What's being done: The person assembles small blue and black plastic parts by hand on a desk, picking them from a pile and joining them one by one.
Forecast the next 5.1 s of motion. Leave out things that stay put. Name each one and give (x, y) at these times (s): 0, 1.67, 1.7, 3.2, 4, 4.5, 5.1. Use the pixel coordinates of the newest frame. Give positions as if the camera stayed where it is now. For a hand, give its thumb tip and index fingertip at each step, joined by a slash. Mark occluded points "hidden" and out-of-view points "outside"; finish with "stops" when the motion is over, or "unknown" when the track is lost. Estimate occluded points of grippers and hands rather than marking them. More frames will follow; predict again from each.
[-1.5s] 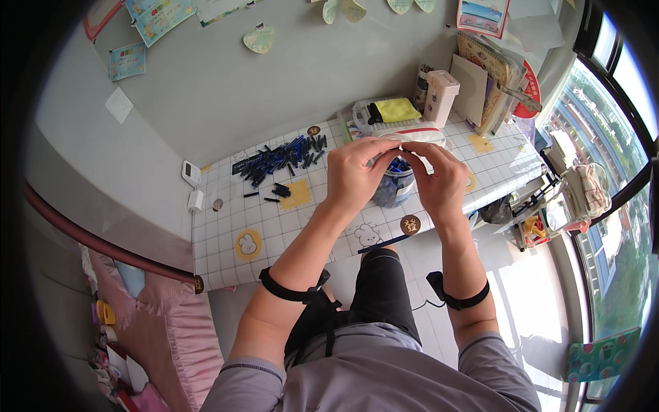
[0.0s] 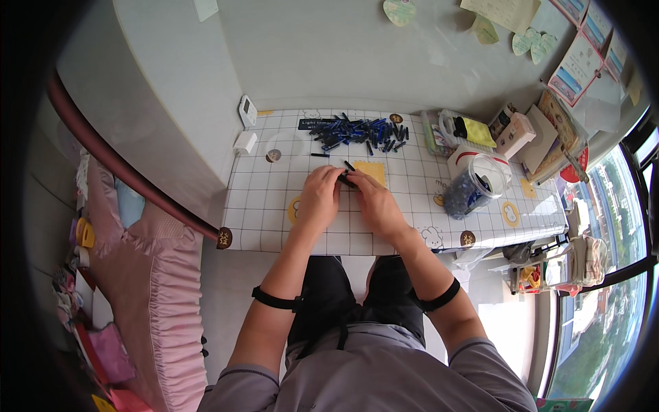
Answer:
bunch of blue-black plastic tubes: (346, 179) (355, 187) (355, 188) (359, 174) (363, 183) stops
left hand: (354, 180)/(360, 166) (375, 187)/(373, 183) (375, 187)/(373, 183) (368, 181)/(367, 175) (371, 192)/(370, 184) (370, 193)/(371, 184) (372, 190)/(375, 177)
right hand: (378, 191)/(368, 175) (392, 152)/(392, 148) (392, 151)/(392, 147) (378, 182)/(380, 175) (386, 190)/(389, 182) stops

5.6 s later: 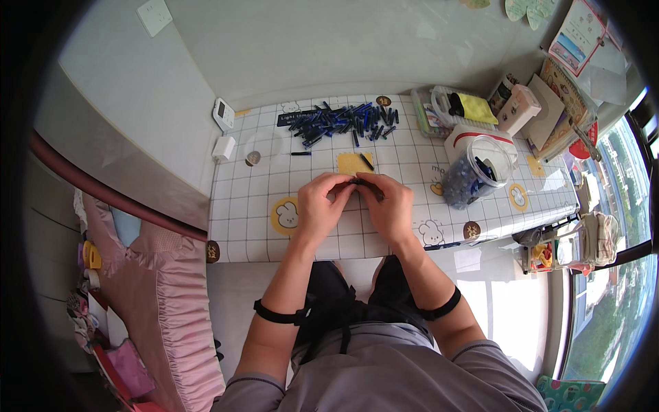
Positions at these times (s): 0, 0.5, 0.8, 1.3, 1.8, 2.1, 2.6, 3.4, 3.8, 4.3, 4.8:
bunch of blue-black plastic tubes: (356, 181) (356, 181) (356, 181) (356, 182) (360, 176) (415, 163) (457, 138) hidden hidden hidden hidden
bunch of blue-black plastic tubes: hidden hidden hidden hidden hidden hidden hidden hidden hidden (327, 146) (346, 167)
left hand: (367, 183)/(368, 173) (368, 183)/(370, 172) (368, 183)/(370, 173) (368, 184)/(369, 175) (373, 178)/(372, 170) (418, 167)/(421, 156) (470, 139)/(477, 131) (363, 127)/(365, 113) (320, 157)/(323, 132) (340, 154)/(345, 139) (362, 187)/(369, 177)
right hand: (381, 185)/(381, 171) (382, 184)/(381, 172) (383, 184)/(381, 173) (381, 185)/(381, 172) (386, 179)/(389, 170) (456, 168)/(463, 159) (486, 147)/(488, 139) (420, 152)/(419, 133) (370, 160)/(377, 136) (356, 159)/(349, 139) (378, 184)/(372, 172)

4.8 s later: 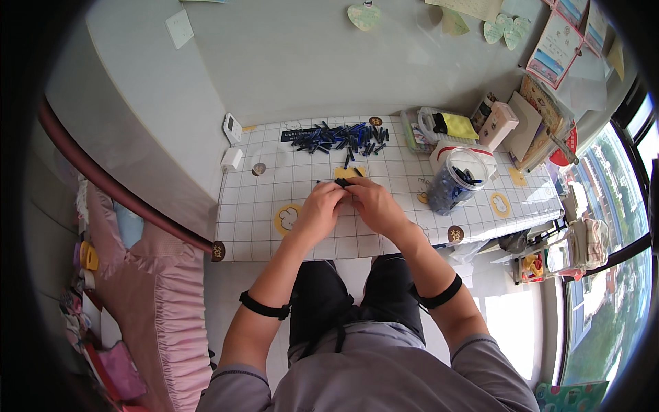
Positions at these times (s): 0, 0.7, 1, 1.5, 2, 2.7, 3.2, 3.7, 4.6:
bunch of blue-black plastic tubes: (343, 183) (347, 190) (346, 190) (349, 196) (347, 197) (340, 194) (346, 193) (351, 182) (357, 200)
left hand: (357, 202)/(364, 193) (328, 210)/(333, 177) (318, 217)/(327, 190) (329, 211)/(320, 195) (354, 195)/(350, 184) (360, 198)/(353, 188) (356, 199)/(355, 192) (364, 185)/(362, 177) (366, 205)/(366, 195)
right hand: (373, 200)/(367, 189) (370, 199)/(369, 185) (370, 191)/(370, 184) (373, 198)/(376, 192) (363, 207)/(375, 194) (377, 178)/(383, 175) (375, 186)/(375, 184) (374, 186)/(376, 176) (377, 201)/(378, 190)

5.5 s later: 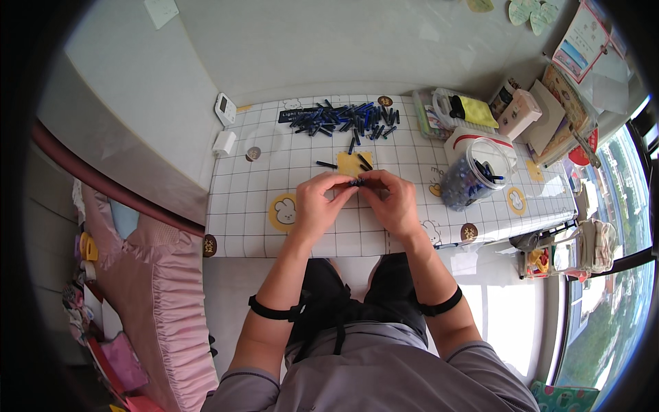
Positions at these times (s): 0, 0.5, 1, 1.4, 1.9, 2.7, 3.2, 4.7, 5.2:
bunch of blue-black plastic tubes: (357, 183) (357, 183) (358, 185) (357, 185) (357, 186) (359, 174) (438, 155) hidden hidden
left hand: (370, 186)/(369, 174) (369, 186)/(370, 172) (369, 188)/(371, 175) (370, 188)/(371, 178) (369, 188)/(370, 177) (371, 176)/(369, 171) (444, 159)/(456, 152) (317, 152)/(325, 138) (352, 173)/(352, 164)
right hand: (382, 186)/(383, 172) (382, 187)/(381, 170) (381, 187)/(381, 174) (381, 188)/(383, 178) (379, 189)/(382, 176) (381, 177)/(381, 169) (464, 162)/(469, 153) (394, 170)/(394, 154) (380, 172)/(386, 168)

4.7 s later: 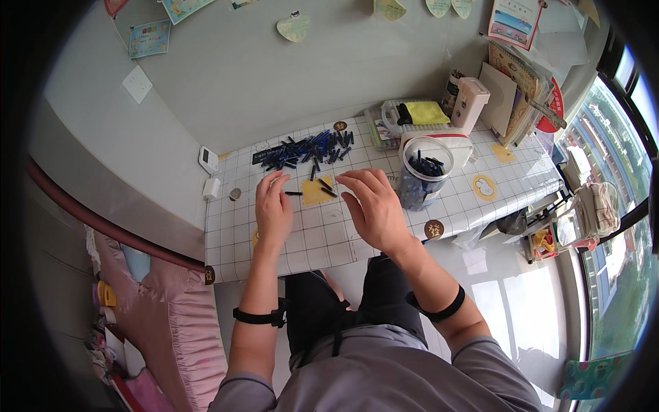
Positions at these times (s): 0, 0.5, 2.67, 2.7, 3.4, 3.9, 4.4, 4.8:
bunch of blue-black plastic tubes: hidden hidden (351, 178) (351, 178) (367, 188) (349, 188) (338, 183) (333, 192)
small dark plastic tube: (293, 194) (319, 201) (334, 200) (333, 200) (331, 198) (326, 197) (318, 189) hidden
small dark plastic tube: (325, 184) (344, 192) hidden hidden hidden hidden hidden hidden
left hand: (302, 187)/(307, 172) (339, 200)/(338, 192) (357, 194)/(354, 191) (356, 195)/(353, 191) (351, 195)/(350, 189) (344, 195)/(344, 188) (337, 191)/(334, 186) (345, 195)/(341, 189)
right hand: (372, 191)/(367, 177) (365, 195)/(370, 190) (372, 170)/(370, 168) (372, 170)/(370, 168) (395, 182)/(393, 184) (377, 185)/(374, 182) (359, 183)/(360, 178) (354, 194)/(358, 186)

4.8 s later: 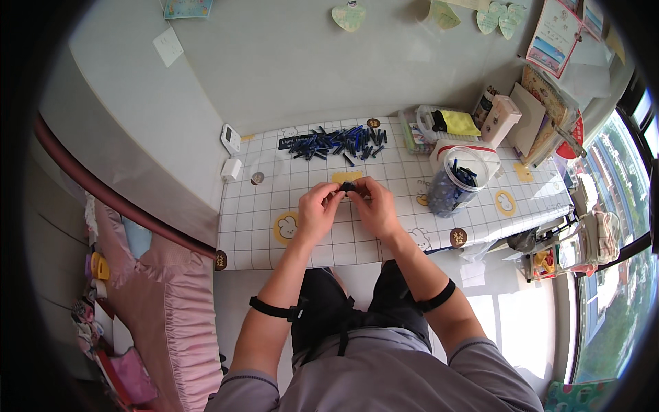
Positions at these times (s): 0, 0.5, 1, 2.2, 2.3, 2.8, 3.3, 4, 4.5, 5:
bunch of blue-black plastic tubes: (348, 186) (352, 195) (354, 196) (357, 200) (357, 201) (354, 202) (354, 201) (359, 180) (431, 160) (439, 167)
left hand: (360, 191)/(356, 184) (365, 197)/(362, 189) (366, 198)/(365, 188) (368, 201)/(368, 194) (368, 202)/(368, 195) (367, 202)/(368, 194) (368, 202)/(369, 193) (377, 183)/(375, 174) (444, 166)/(451, 156) (449, 172)/(456, 162)
right hand: (369, 191)/(374, 183) (376, 198)/(378, 189) (379, 198)/(379, 189) (377, 202)/(379, 191) (377, 203)/(379, 192) (379, 203)/(379, 192) (378, 200)/(377, 189) (384, 181)/(386, 172) (453, 171)/(459, 160) (466, 179)/(469, 169)

